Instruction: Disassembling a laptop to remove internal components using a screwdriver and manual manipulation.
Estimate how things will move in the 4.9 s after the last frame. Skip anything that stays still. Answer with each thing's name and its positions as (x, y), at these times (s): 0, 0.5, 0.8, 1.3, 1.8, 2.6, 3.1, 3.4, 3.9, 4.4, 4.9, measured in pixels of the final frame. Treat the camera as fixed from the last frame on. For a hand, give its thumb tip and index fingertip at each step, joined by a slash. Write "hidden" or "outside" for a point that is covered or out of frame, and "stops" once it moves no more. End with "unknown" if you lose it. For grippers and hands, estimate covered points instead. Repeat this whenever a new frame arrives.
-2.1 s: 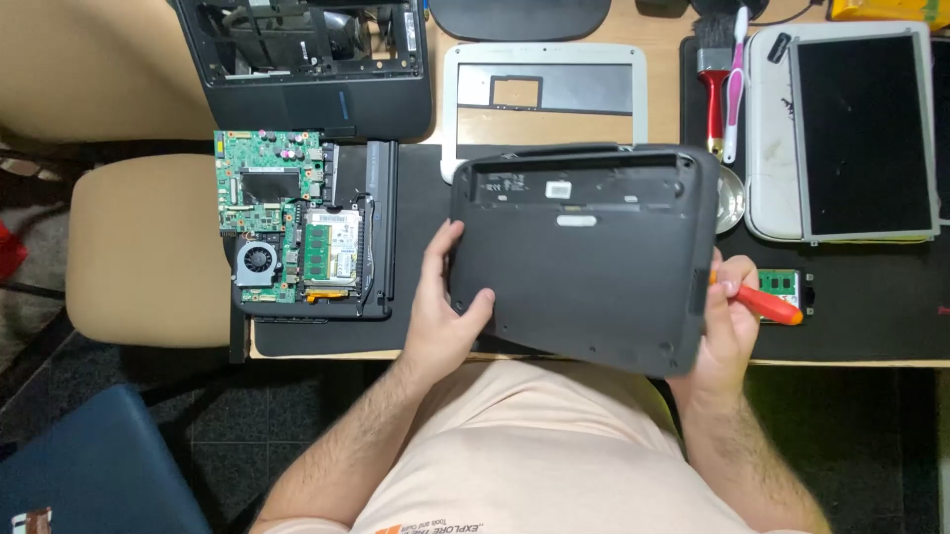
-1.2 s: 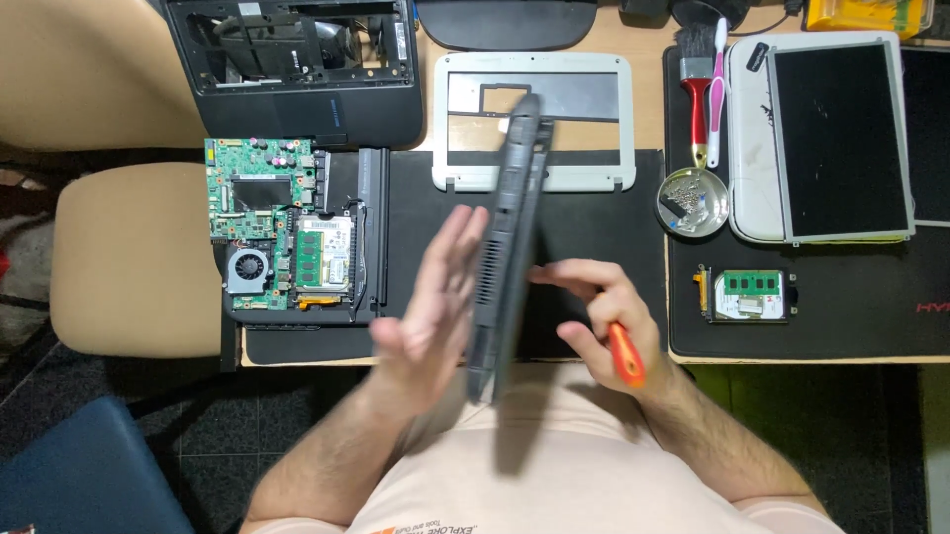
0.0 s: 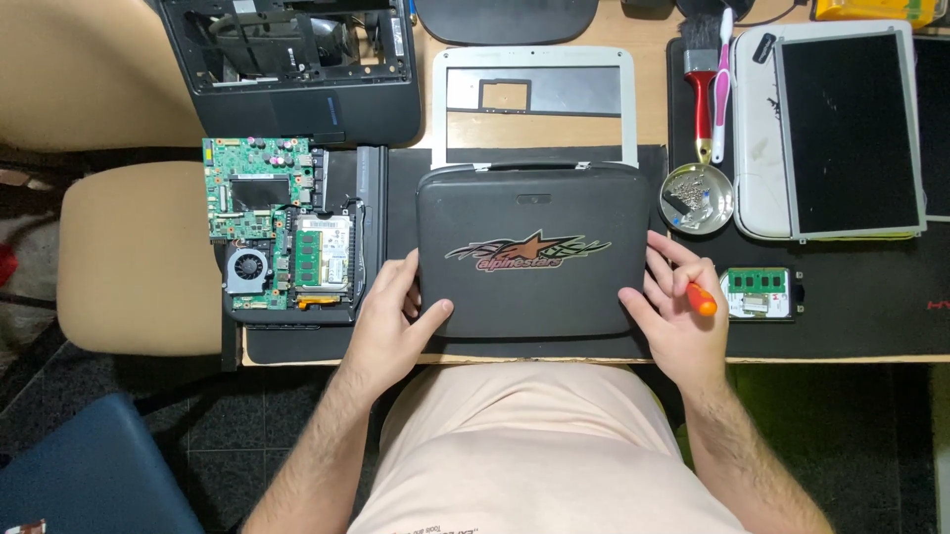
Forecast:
small gray and white laptop: (531, 254) (534, 248) (533, 256) (531, 258) (532, 264) (532, 209) (529, 207) (529, 210) (527, 210) (525, 209) (518, 210)
red and orange screwdriver: (698, 298) (690, 295) (682, 310) (670, 323) (678, 321) (670, 325) (667, 326) (665, 329) (662, 330) (692, 330) (514, 332)
left hand: (443, 302)/(417, 250) (446, 294)/(417, 242) (456, 335)/(417, 250) (446, 348)/(462, 260) (429, 371)/(451, 268) (403, 3)/outside (460, 58)/(469, 12) (478, 172)/(461, 97) (499, 348)/(454, 264) (483, 340)/(441, 267) (442, 339)/(413, 308)
right hand: (621, 293)/(668, 293) (614, 298)/(662, 291) (602, 334)/(661, 305) (600, 342)/(650, 315) (607, 346)/(660, 316) (607, 341)/(657, 320) (607, 341)/(656, 321) (607, 342)/(654, 321) (597, 345)/(643, 318) (676, 333)/(661, 311) (488, 345)/(493, 328)

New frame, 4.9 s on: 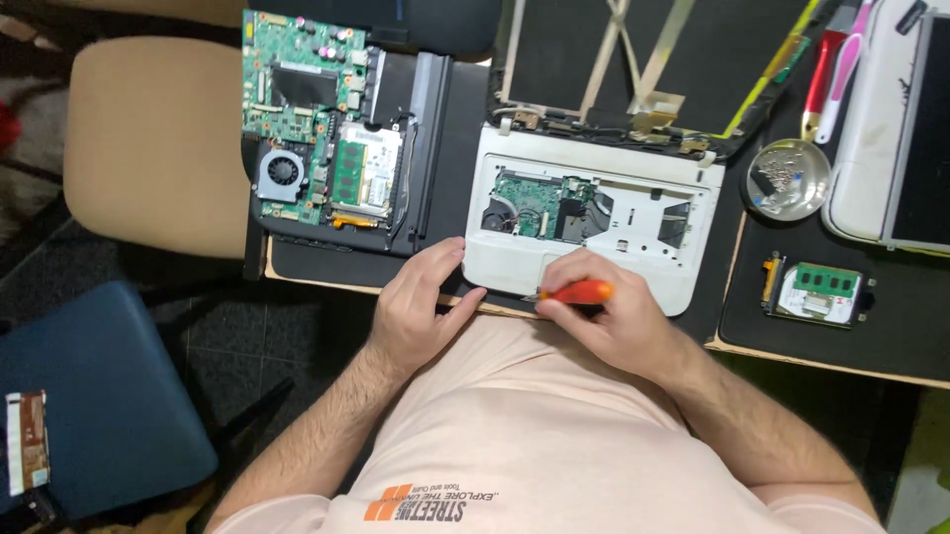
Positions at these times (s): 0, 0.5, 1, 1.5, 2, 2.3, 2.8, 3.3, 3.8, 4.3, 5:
small gray and white laptop: (601, 160) (595, 158) (591, 158) stops
red and orange screwdriver: (572, 294) (536, 309) (525, 305) (533, 316) (529, 325) (527, 359) (532, 337) (506, 190) (496, 180) (495, 190) (475, 190)
right hand: (540, 303)/(549, 286) (509, 304)/(520, 297) (504, 305)/(516, 296) (511, 315)/(522, 306) (504, 315)/(518, 311) (516, 388)/(506, 338) (501, 323)/(503, 317) (487, 216)/(479, 196) (471, 201)/(479, 180) (470, 217)/(488, 191) (471, 213)/(463, 191)

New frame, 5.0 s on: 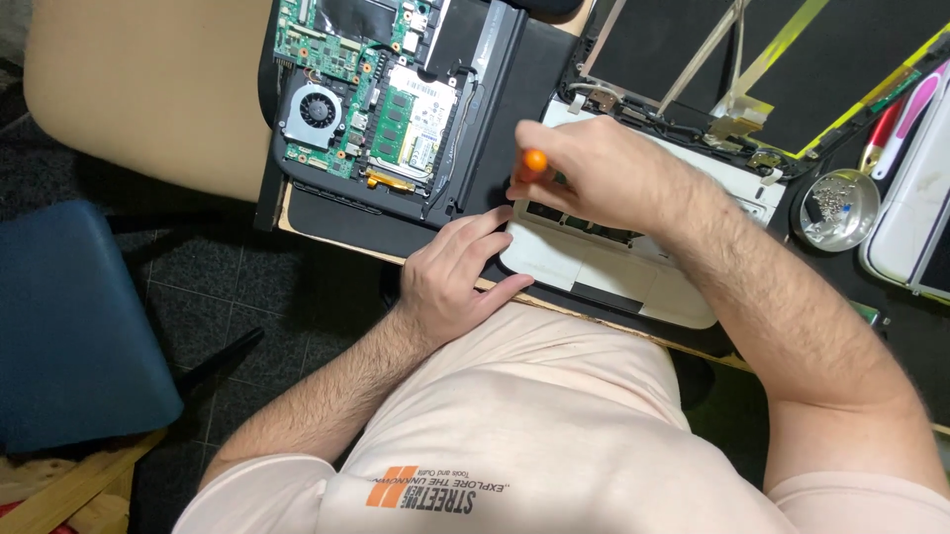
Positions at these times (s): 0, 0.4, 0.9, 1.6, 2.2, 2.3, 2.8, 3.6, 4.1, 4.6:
small gray and white laptop: (668, 150) (670, 150) (668, 153) (669, 156) (673, 154) (673, 155) (684, 167) (682, 172) (736, 232) (794, 233)
red and orange screwdriver: (530, 166) (505, 123) (664, 118) (681, 272) (701, 278) (727, 285) (708, 318) (702, 344) (805, 394) hidden
left hand: (535, 272)/(510, 238) (537, 270)/(511, 234) (536, 272)/(512, 234) (541, 275)/(524, 225) (537, 256)/(517, 169) (541, 261)/(514, 166) (528, 238)/(523, 171) (549, 280)/(558, 221) (658, 339)/(686, 233) (706, 281)/(736, 158)
right hand: (521, 191)/(516, 165) (493, 161)/(519, 148) (620, 143)/(627, 133) (632, 277)/(641, 265) (665, 272)/(666, 265) (689, 274)/(688, 272) (615, 315)/(698, 313) (654, 303)/(685, 328) (686, 358)/(758, 364) (750, 391)/(805, 342)

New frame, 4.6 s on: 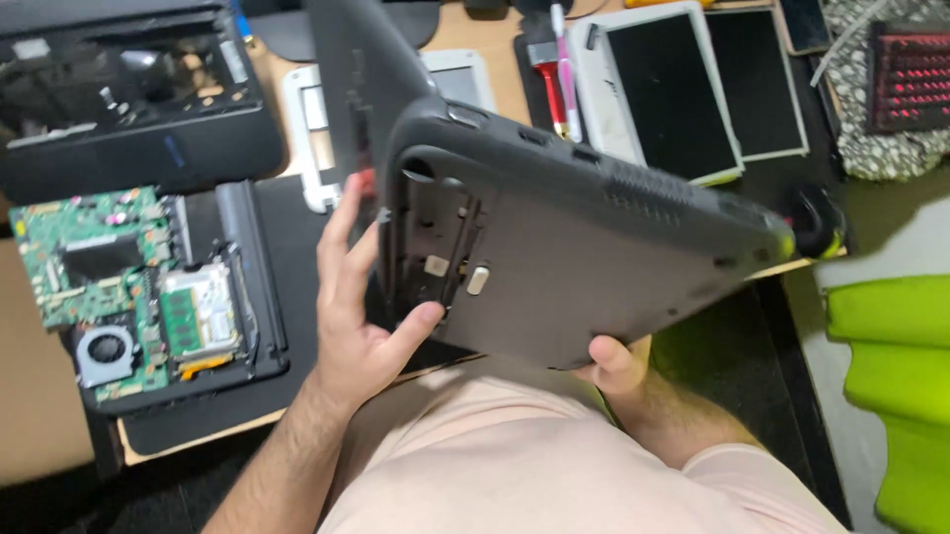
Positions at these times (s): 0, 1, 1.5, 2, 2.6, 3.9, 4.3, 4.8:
small gray and white laptop: (512, 223) (488, 219) (496, 206) (525, 210) (401, 248) (424, 219) (416, 217) (411, 216)
red and orange screwdriver: hidden hidden hidden hidden (482, 351) (481, 293) (455, 242) (363, 243)
left hand: (435, 304)/(387, 218) (401, 315)/(375, 254) (396, 320)/(381, 247) (393, 309)/(381, 244) (325, 345)/(337, 282) (388, 363)/(336, 301) (383, 368)/(340, 321) (379, 366)/(338, 330)
right hand: (597, 340)/(613, 278) (632, 296)/(575, 226) (650, 249)/(588, 187) (575, 336)/(582, 298) (474, 330)/(479, 339) (457, 354)/(479, 301) (437, 255)/(434, 245) (352, 266)/(354, 239)

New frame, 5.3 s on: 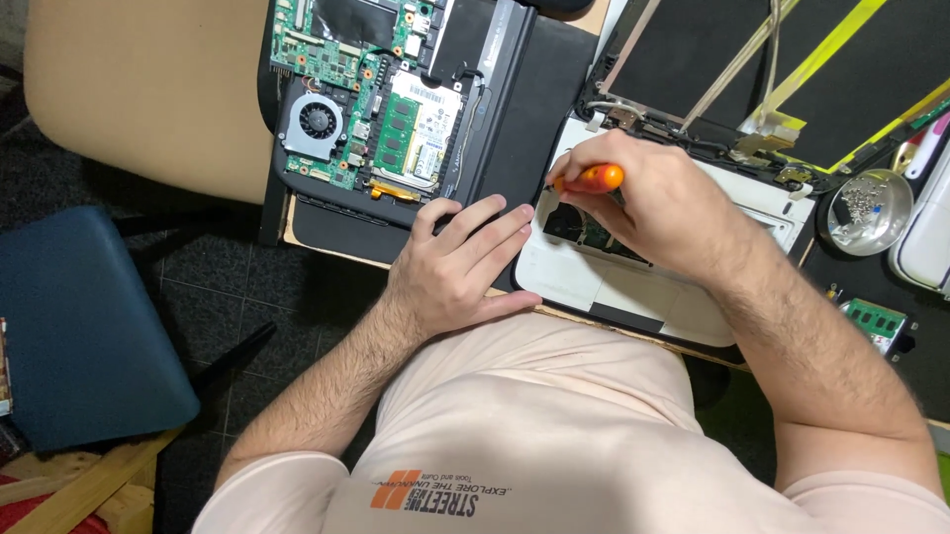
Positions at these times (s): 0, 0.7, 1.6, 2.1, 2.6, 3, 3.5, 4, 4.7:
red and orange screwdriver: (586, 181) (579, 172) (562, 210) (531, 239) (512, 198) (515, 184) (611, 190) (632, 338) (599, 365)
left hand: (549, 299)/(530, 230) (552, 299)/(534, 224) (543, 294)/(514, 252) (545, 293)/(502, 263) (548, 299)/(508, 264) (548, 295)/(522, 257) stops
right hand: (566, 192)/(575, 171) (562, 198)/(560, 175) (550, 233)/(555, 199) (525, 251)/(515, 229) (509, 233)/(511, 189) (509, 220)/(517, 172) (578, 219)/(599, 201) (590, 330)/(625, 322) (574, 352)/(589, 342)

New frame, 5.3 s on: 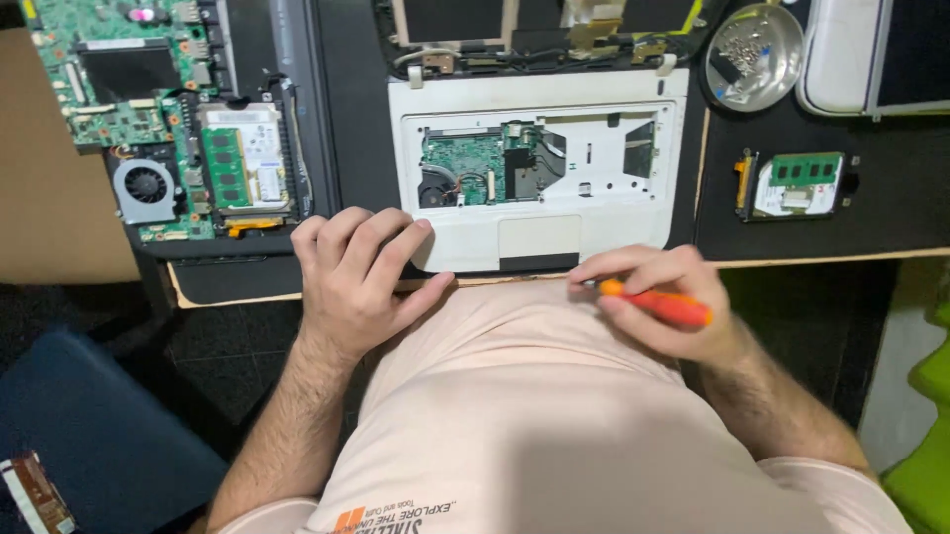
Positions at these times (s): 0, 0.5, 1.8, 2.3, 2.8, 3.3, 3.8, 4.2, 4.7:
red and orange screwdriver: (647, 301) (711, 299) (762, 293) (752, 195) (746, 196) (750, 199) (732, 174) (763, 179) (722, 190)
left hand: (455, 270)/(428, 224) (568, 272)/(583, 185) (588, 263)/(580, 197) (588, 270)/(585, 197) (593, 268)/(584, 195) (589, 267)/(585, 193) (587, 266)/(587, 192) (595, 281)/(601, 175) (597, 280)/(596, 177)
right hand: (596, 304)/(624, 292) (664, 281)/(691, 287) (709, 274)/(744, 271) (711, 182)/(735, 179) (700, 185)/(729, 180) (693, 190)/(729, 183) (691, 183)/(717, 170) (720, 166)/(753, 167) (678, 185)/(716, 178)

